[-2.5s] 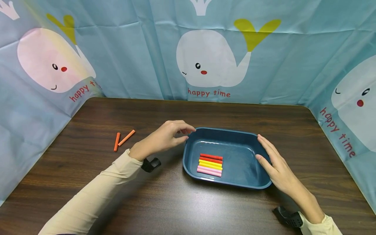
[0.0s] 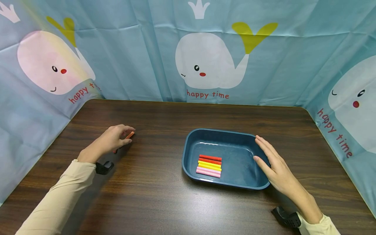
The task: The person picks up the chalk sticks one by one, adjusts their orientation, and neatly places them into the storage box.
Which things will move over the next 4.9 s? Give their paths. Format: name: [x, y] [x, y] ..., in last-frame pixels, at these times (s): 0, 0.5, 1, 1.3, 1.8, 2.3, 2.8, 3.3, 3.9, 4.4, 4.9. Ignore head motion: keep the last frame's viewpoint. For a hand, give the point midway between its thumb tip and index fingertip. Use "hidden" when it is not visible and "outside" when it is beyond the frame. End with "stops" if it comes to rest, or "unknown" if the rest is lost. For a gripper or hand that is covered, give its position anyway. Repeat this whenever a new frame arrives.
light orange chalk stick: [129, 136] [129, 137] [133, 137] [137, 137] [144, 136] [155, 135] [167, 132] [179, 132] [196, 133] [203, 138] [209, 145]
left hand: [128, 136] [126, 138] [130, 136] [134, 136] [141, 136] [152, 134] [164, 132] [178, 131] [194, 133] [202, 139] [209, 146]

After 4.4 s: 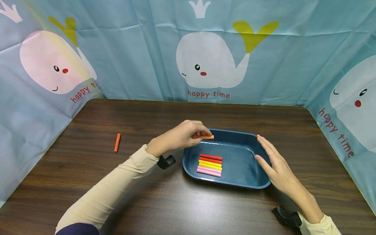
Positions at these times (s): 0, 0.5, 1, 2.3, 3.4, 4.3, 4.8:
light orange chalk stick: [204, 137] [210, 144] [213, 148] [214, 154] stops
left hand: [203, 138] [210, 146] [213, 150] [212, 154] [215, 152] [194, 140] [181, 137]

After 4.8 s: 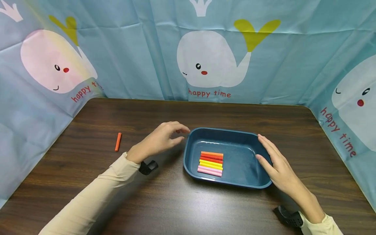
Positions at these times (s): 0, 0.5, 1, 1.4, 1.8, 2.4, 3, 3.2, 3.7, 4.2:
dark orange chalk stick: [118, 142] [118, 142] [118, 142] [118, 142] [118, 142] [118, 142] [119, 143] [121, 142] [124, 141] [132, 139]
left hand: [182, 137] [167, 133] [151, 134] [141, 134] [132, 134] [120, 136] [116, 140] [117, 141] [119, 141] [126, 140]

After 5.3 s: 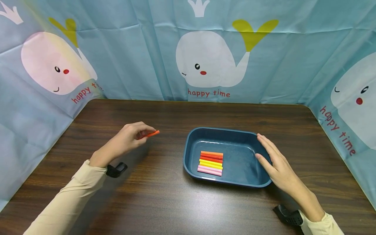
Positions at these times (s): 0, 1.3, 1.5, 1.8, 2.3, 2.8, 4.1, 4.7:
dark orange chalk stick: [150, 135] [184, 131] [190, 132] [199, 136] [205, 141] [210, 144] [214, 150] [214, 152]
left hand: [145, 136] [181, 132] [188, 134] [197, 138] [204, 143] [209, 146] [213, 150] unknown

